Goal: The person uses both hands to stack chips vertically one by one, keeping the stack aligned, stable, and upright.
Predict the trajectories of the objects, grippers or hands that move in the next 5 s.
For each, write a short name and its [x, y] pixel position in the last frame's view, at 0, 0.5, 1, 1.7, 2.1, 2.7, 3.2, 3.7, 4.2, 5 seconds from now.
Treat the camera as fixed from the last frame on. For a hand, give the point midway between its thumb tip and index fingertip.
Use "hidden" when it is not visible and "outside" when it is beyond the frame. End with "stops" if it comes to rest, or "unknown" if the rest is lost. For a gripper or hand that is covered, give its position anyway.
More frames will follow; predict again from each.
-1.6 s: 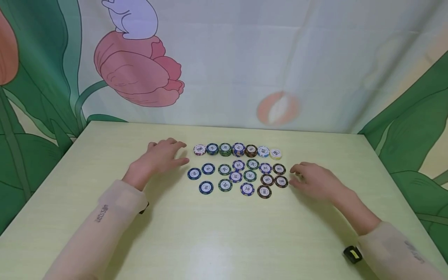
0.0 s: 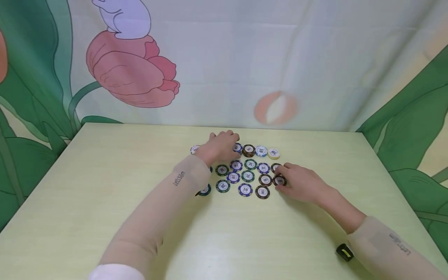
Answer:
brown poker chip: [280, 181] [280, 181] [280, 181] [280, 183] [281, 183] [274, 174] [266, 165] [259, 157] [255, 153] [253, 150]
right hand: [266, 178] [267, 179] [268, 178] [270, 180] [271, 180] [264, 172] [257, 163] [251, 157] [246, 154] [245, 151]

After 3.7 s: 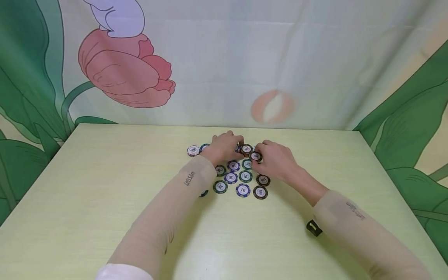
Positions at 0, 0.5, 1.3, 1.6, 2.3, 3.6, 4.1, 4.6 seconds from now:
brown poker chip: [256, 156] [252, 153] [250, 150] [248, 149] stops
right hand: [248, 157] [244, 153] [243, 151] [246, 151] [244, 150] [264, 160] [265, 168] [265, 167]

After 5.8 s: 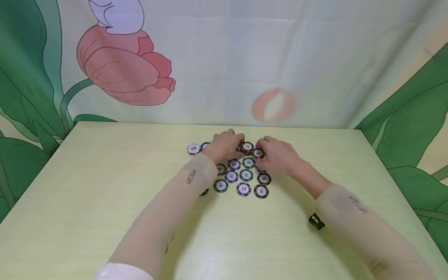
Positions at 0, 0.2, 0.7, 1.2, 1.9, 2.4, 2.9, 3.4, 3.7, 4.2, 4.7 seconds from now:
brown poker chip: [258, 153] [255, 152] [251, 148] [248, 147] stops
brown poker chip: [264, 178] [264, 178] [264, 178] [264, 178] [264, 178] [264, 178] [264, 178] [265, 179] [271, 177] [276, 174] [278, 170]
right hand: [250, 153] [247, 152] [244, 149] [245, 149] [243, 148] [245, 149] [255, 165] [259, 172] [262, 170] [264, 168] [265, 165]

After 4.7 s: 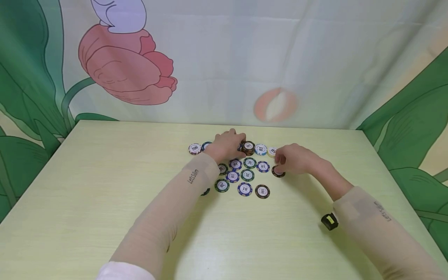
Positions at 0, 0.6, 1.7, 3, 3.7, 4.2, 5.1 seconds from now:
brown poker chip: [279, 171] [278, 171] [270, 163] [253, 148] [251, 146] stops
right hand: [266, 165] [269, 169] [262, 162] [246, 149] stops

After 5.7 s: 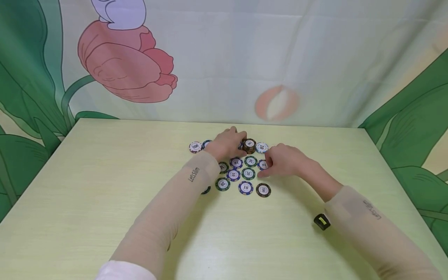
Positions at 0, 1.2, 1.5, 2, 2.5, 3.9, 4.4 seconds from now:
brown poker chip: [263, 190] [268, 181] [267, 180] [265, 179] [264, 179] [262, 164] [256, 147]
right hand: [257, 170] [258, 175] [260, 178] [258, 174] [256, 176] [253, 163] [247, 149]

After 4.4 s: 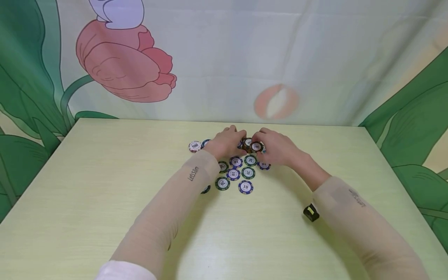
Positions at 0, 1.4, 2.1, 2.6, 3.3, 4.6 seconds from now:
left hand: [239, 146] [239, 146] [239, 146] [238, 145] [239, 145] [227, 145]
right hand: [247, 148] [246, 146] [244, 145] [245, 144] [256, 158] [256, 163]

